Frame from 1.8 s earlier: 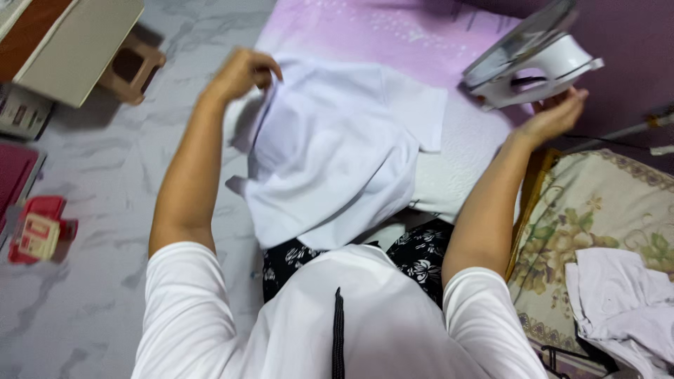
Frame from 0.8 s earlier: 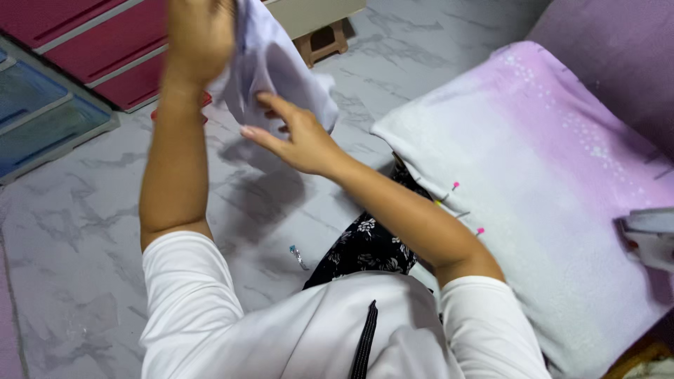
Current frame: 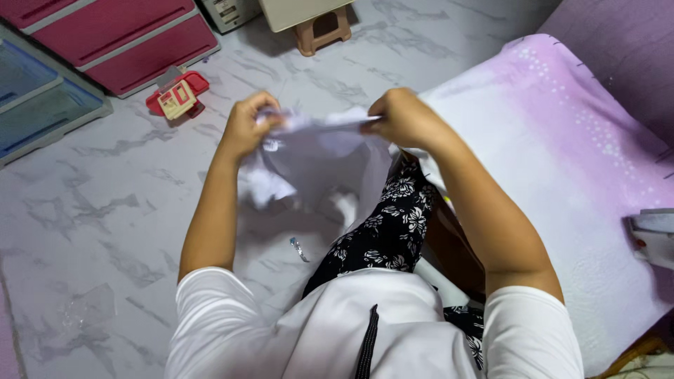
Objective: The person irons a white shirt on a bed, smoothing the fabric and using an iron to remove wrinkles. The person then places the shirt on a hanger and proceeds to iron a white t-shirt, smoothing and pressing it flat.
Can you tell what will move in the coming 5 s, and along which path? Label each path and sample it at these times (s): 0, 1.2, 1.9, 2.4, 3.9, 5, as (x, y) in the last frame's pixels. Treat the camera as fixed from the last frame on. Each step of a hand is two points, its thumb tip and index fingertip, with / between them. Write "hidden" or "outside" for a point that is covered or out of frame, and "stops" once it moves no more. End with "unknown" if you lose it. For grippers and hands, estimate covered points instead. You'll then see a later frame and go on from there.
white collared button-up shirt: (316, 153) (470, 284) (477, 264) (493, 260) (477, 244) (473, 241)
white clothes iron: (653, 236) (653, 236) (653, 236) outside (623, 221) (604, 207)
left hand: (279, 121)/(273, 114) (321, 150)/(326, 141) (494, 147)/(488, 136) (488, 147)/(476, 144) (485, 134)/(477, 134) (434, 147)/(434, 129)
right hand: (364, 130)/(365, 124) (640, 378)/outside (599, 298)/(625, 316) outside (557, 194)/(576, 185) (545, 195)/(565, 179)

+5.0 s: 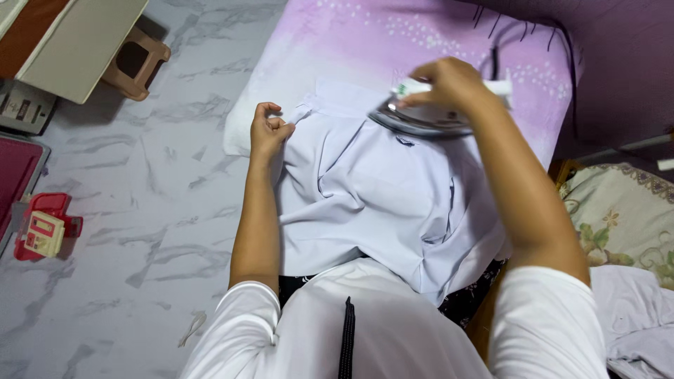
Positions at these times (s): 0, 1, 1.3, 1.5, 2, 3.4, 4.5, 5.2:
white collared button-up shirt: (379, 189) (382, 189) (393, 185) stops
white clothes iron: (437, 107) (436, 107) (549, 157) (540, 149) (425, 98) outside (663, 255) (653, 222)
left hand: (292, 127)/(279, 111) (293, 124)/(277, 107) (315, 128)/(307, 106) (398, 303)/(425, 275) outside (349, 182)/(354, 177) (453, 246)/(460, 242) (469, 277)/(474, 274)
right hand: (403, 111)/(413, 80) (398, 97)/(417, 72) (528, 142)/(542, 122) (517, 136)/(534, 116) (385, 83)/(410, 67) outside outside outside

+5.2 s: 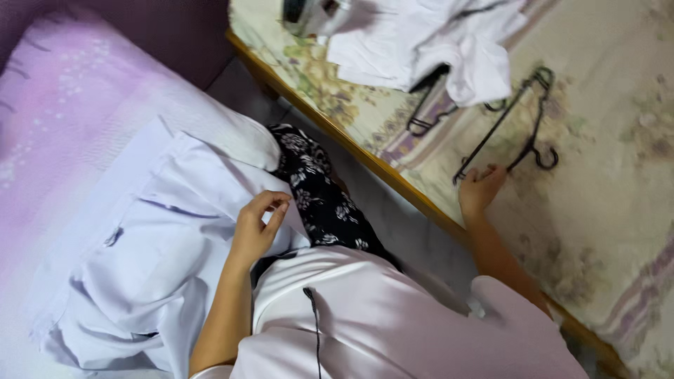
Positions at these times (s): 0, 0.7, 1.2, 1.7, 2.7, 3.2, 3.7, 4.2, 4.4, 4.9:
white collared button-up shirt: (158, 258) (158, 258) (158, 258) (124, 285) (162, 238) (116, 244) (129, 229) (131, 227) (123, 233) (129, 229)
black plastic hanger: (516, 132) (542, 80) (128, 300) (56, 323) (74, 220) outside outside stops
left hand: (286, 204)/(287, 196) (163, 241)/(162, 233) (39, 333)/(7, 360) outside (49, 266)/(29, 267) outside (90, 256)/(72, 263) (127, 305)/(93, 308) (127, 292)/(101, 292) (125, 277)/(118, 280)
right hand: (474, 165)/(489, 158) (508, 119)/(501, 118) (235, 200)/(232, 198) (151, 224)/(158, 221) (150, 113)/(156, 117) (53, 137)/(49, 116) (146, 238)/(161, 223) (139, 233)/(147, 227) (153, 228)/(165, 230) (153, 238)/(157, 240)

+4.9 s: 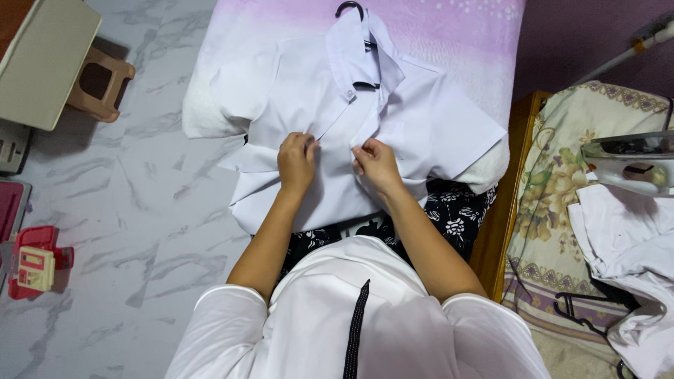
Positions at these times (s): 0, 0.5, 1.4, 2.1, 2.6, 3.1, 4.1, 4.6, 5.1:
left hand: (315, 144)/(311, 141) (317, 142)/(316, 137) (327, 151)/(317, 123) (322, 146)/(313, 105) (338, 156)/(319, 117) (332, 152)/(322, 114) (337, 156)/(329, 115) (330, 155)/(328, 111) (323, 173)/(325, 151)
right hand: (353, 148)/(352, 152) (326, 142)/(326, 144) (326, 136)/(327, 139) (328, 147)/(332, 145) (335, 139)/(340, 149) (337, 146)/(341, 156) (343, 150)/(345, 153) (341, 150)/(345, 150) (340, 143)/(343, 144)

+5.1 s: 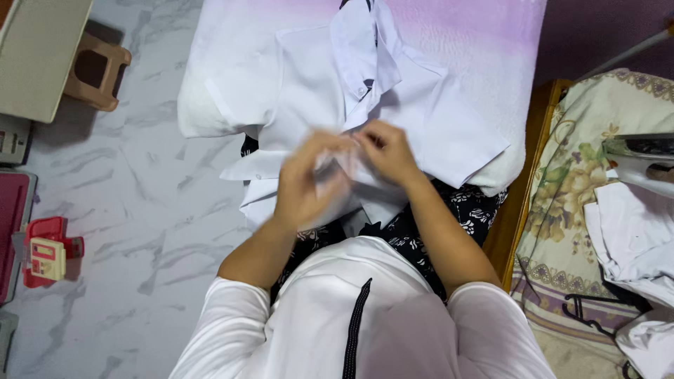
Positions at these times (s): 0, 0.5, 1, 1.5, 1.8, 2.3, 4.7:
white collared button-up shirt: (353, 116) (352, 119) (354, 108) (354, 136) (361, 144) (366, 136) (368, 89)
black plastic hanger: (374, 45) (366, 45) (384, 21) (356, 118) (367, 123) (355, 127) outside
left hand: (339, 176)/(341, 152) outside outside outside (362, 136)/(334, 139) (328, 113)/(327, 104) outside
right hand: (354, 135)/(357, 136) (369, 26)/(364, 19) (391, 5)/outside (374, 108)/(373, 100) (389, 119)/(391, 112) (407, 94)/(403, 91) outside

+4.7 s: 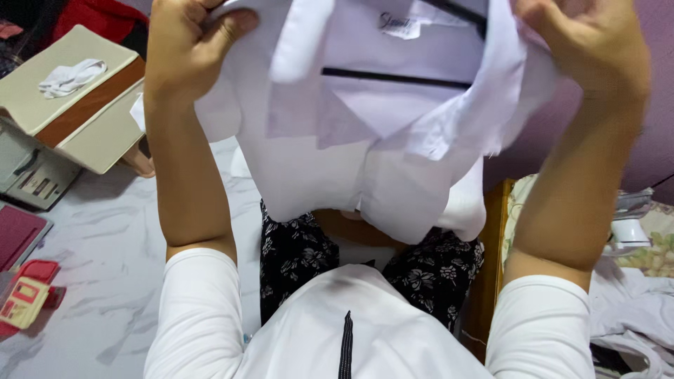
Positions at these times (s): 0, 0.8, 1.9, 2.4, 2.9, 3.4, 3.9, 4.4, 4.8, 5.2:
white collared button-up shirt: (369, 126) (399, 123) outside outside outside outside outside hidden hidden hidden
black plastic hanger: (421, 53) (462, 54) outside hidden hidden hidden hidden hidden hidden hidden
crumpled white t-shirt: (632, 316) (632, 316) (632, 316) (632, 316) (632, 316) (632, 316) (632, 316) (632, 316) (632, 316) outside
left hand: (249, 20)/(253, 9) (262, 22)/(256, 17) outside unknown
right hand: (523, 14)/(522, 14) (586, 42)/(577, 44) outside unknown

